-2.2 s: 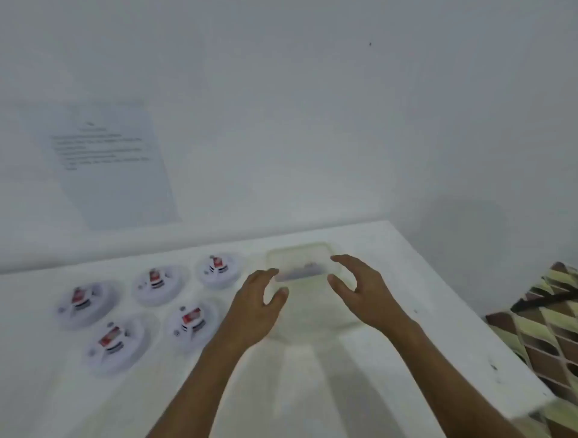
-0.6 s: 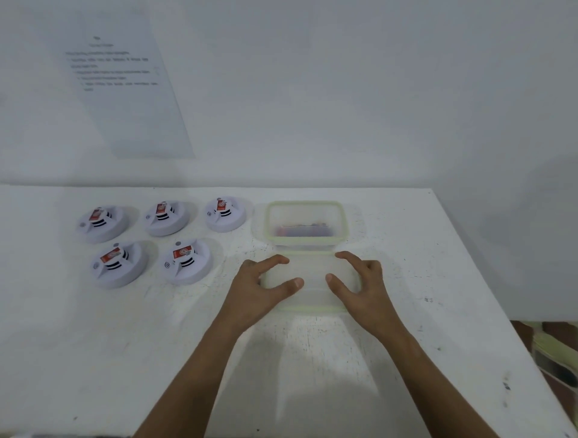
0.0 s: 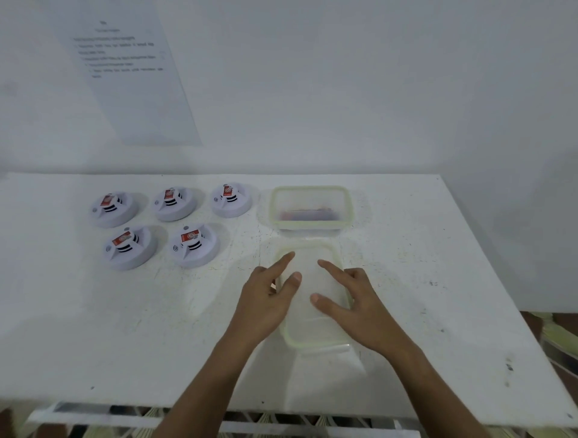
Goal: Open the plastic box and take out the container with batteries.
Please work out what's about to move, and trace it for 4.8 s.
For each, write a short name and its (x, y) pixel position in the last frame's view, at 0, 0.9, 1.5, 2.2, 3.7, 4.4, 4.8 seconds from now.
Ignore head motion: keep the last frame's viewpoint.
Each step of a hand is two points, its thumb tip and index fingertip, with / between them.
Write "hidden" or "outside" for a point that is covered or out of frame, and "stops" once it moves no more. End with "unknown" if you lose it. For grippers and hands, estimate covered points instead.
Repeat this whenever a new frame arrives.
clear lid with green rim: (312, 294) (310, 294) (310, 282) (312, 257) (314, 332) (317, 341) (317, 341)
clear plastic box: (312, 302) (310, 300) (310, 291) (312, 261) stops
left hand: (298, 271)/(295, 247) (300, 276)/(293, 260) (296, 249)/(288, 240) (288, 247)/(271, 232) (290, 334)/(270, 301) (291, 192)/(277, 184) (299, 185)/(282, 178)
right hand: (312, 294)/(319, 256) (311, 273)/(309, 258) (314, 259)/(310, 241) (335, 252)/(350, 227) (337, 348)/(352, 303) (323, 196)/(332, 183) (324, 184)/(334, 174)

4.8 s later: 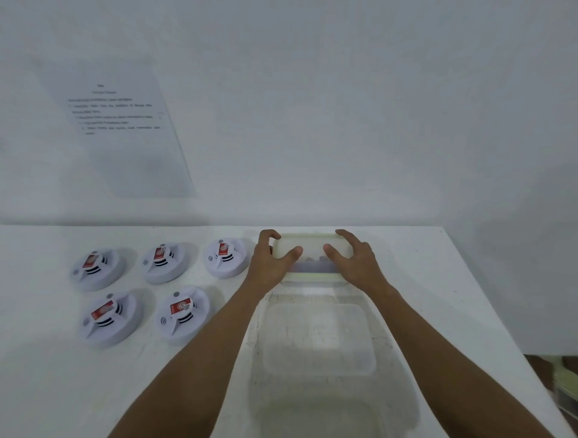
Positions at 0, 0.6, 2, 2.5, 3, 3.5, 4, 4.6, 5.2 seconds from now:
clear lid with green rim: (312, 255) (312, 254) (312, 257) (309, 260) (308, 253) (317, 271) outside outside outside
left hand: (301, 247)/(282, 238) (312, 256)/(296, 235) (308, 238)/(305, 227) (301, 230)/(296, 218) (281, 240)/(279, 233) (296, 268)/(270, 235) outside/(275, 413) outside/(275, 395) (287, 260)/(276, 243)
right hand: (326, 245)/(336, 231) (326, 245)/(336, 230) (308, 243)/(315, 233) (304, 245)/(309, 226) (330, 250)/(336, 234) (345, 269)/(353, 236) outside/(376, 404) outside/(370, 392) (335, 272)/(343, 249)

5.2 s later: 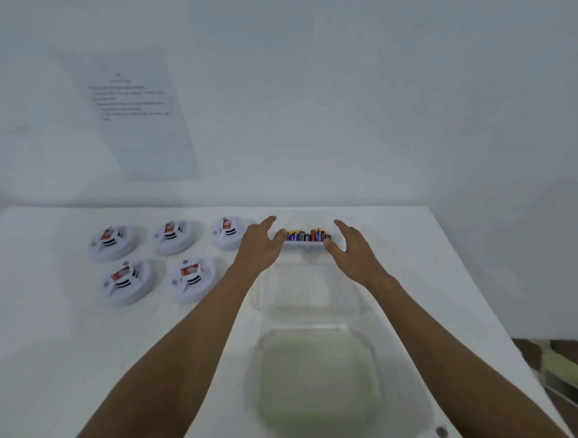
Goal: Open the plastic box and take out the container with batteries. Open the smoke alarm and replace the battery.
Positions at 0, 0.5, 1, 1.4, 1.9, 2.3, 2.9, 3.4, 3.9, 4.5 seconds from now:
clear box of batteries: (306, 233) (306, 244) stops
white round smoke alarm: (192, 278) (192, 278) (192, 278) (192, 278) (192, 278) (192, 278) (192, 278) (192, 278) (193, 277) (185, 266)
left hand: (284, 228)/(275, 216) (282, 249)/(280, 247) (280, 270)/(280, 257) (278, 265)/(277, 253) (269, 277)/(264, 238) (270, 277)/(258, 242) (272, 261)/(257, 240) (179, 271)/(174, 245) (179, 300)/(174, 251) (162, 282)/(170, 246)
right hand: (326, 239)/(335, 220) (328, 248)/(332, 242) (327, 267)/(330, 257) (326, 261)/(330, 254) (324, 276)/(332, 244) (328, 276)/(330, 247) (324, 270)/(333, 240) (199, 272)/(209, 238) (183, 305)/(199, 252) (183, 300)/(177, 242)

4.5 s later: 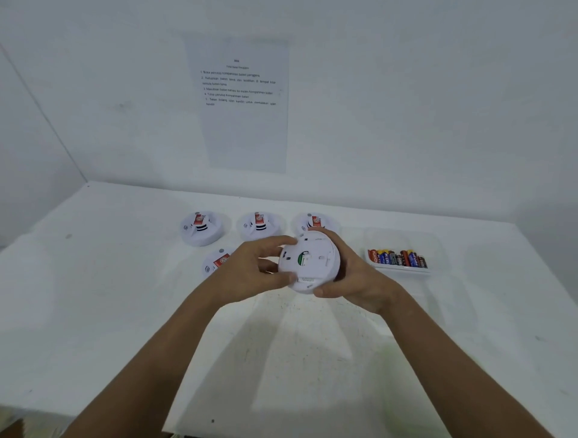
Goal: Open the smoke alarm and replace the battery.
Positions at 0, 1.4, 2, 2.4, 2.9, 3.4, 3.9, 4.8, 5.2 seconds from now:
white round smoke alarm: (310, 262) (302, 282) (304, 291) (328, 302) (387, 278) (406, 281) (425, 285) (443, 273) (448, 278)
white alarm mounting plate: (307, 259) (301, 279) (301, 289) (345, 297) (338, 297) (424, 284) stops
green AA battery: hidden hidden hidden hidden (368, 274) (387, 278) (404, 282) (398, 255) (386, 303)
green AA battery: hidden hidden hidden hidden (379, 274) (398, 278) (418, 283) (439, 267) (443, 273)
left hand: (295, 277)/(298, 241) (291, 305)/(287, 265) (293, 314)/(287, 274) (317, 322)/(312, 281) (310, 321)/(293, 297) (376, 287)/(377, 263) (405, 296)/(404, 279) (394, 254)/(391, 243) (391, 289)/(388, 287)
right hand: (315, 298)/(303, 237) (307, 315)/(294, 258) (311, 327)/(294, 267) (348, 336)/(312, 278) (405, 320)/(374, 256) (422, 321)/(393, 257) (442, 321)/(412, 261) (456, 310)/(437, 250) (460, 316)/(442, 255)

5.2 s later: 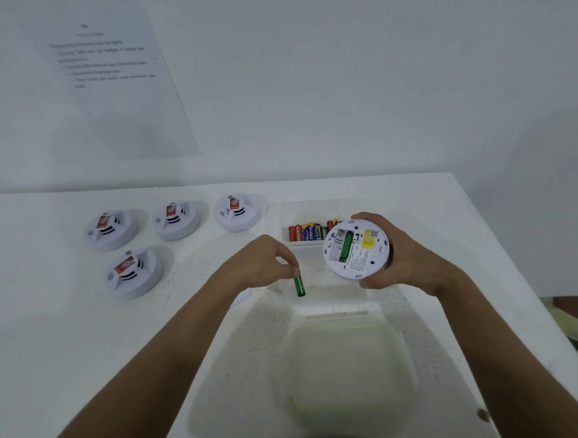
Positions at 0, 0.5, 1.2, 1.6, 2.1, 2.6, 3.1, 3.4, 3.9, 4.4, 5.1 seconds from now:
white round smoke alarm: (357, 249) (357, 250) (344, 250) (342, 249) (345, 245) (359, 251) (360, 252) (370, 243) (377, 242) (371, 238) (360, 240)
green AA battery: (347, 246) (347, 247) (332, 247) (329, 246) (328, 240) (302, 281) (306, 284) stops
red AA battery: hidden hidden hidden hidden hidden (293, 233) (293, 233) (293, 233) (292, 235) (301, 199) (340, 231)
left hand: (301, 269)/(301, 267) (291, 266)/(300, 260) (328, 259)/(337, 229) (331, 260)/(335, 229) (334, 233)/(325, 220) (312, 273)/(305, 266) (303, 268)/(304, 259) (294, 219)/(289, 212) (296, 235)/(293, 227) (305, 201)/(301, 195) (342, 246)/(342, 226)
right hand: (364, 289)/(348, 225) (365, 290)/(348, 227) (353, 289)/(332, 221) (343, 289)/(329, 222) (346, 285)/(332, 220) (360, 291)/(350, 226) (362, 293)/(351, 228) (369, 285)/(361, 217) (376, 283)/(368, 218) (369, 279)/(362, 213) (360, 280)/(352, 214)

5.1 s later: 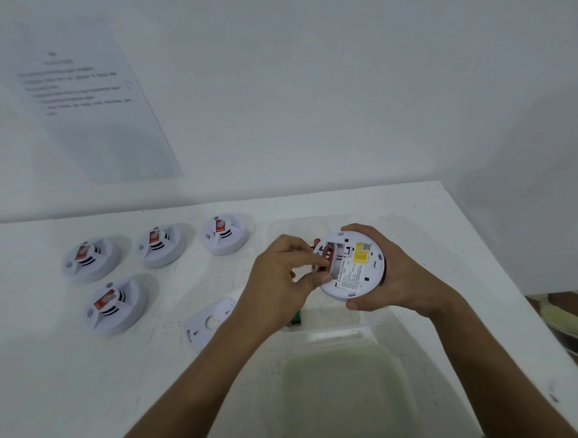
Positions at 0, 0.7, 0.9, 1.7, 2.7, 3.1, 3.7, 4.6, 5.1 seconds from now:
white round smoke alarm: (350, 265) (350, 265) (355, 262) (355, 261) (290, 297) (244, 319) (245, 330) (205, 320) (201, 305)
white alarm mounting plate: (210, 323) (210, 323) (210, 323) (210, 323) (210, 323) (210, 323) (213, 323) (202, 318) (201, 301)
red AA battery: (328, 257) (329, 260) (335, 256) (335, 256) (264, 296) (217, 317) (221, 323) hidden hidden
red AA battery: (287, 255) (287, 255) (287, 255) (282, 249) (270, 298) (219, 324) (223, 331) hidden hidden
left hand: (330, 272)/(329, 251) (305, 233)/(295, 220) (283, 242)/(279, 233) (285, 239)/(280, 232) (277, 352)/(279, 262) (223, 369)/(236, 294) (213, 351)/(203, 310) (187, 355)/(197, 296) (186, 334)/(198, 272)
right hand: (351, 307)/(340, 237) (352, 307)/(340, 238) (357, 304)/(345, 235) (357, 302)/(345, 235) (297, 345)/(277, 261) (251, 368)/(231, 284) (243, 389)/(240, 295) (213, 367)/(197, 285) (206, 350)/(195, 273)

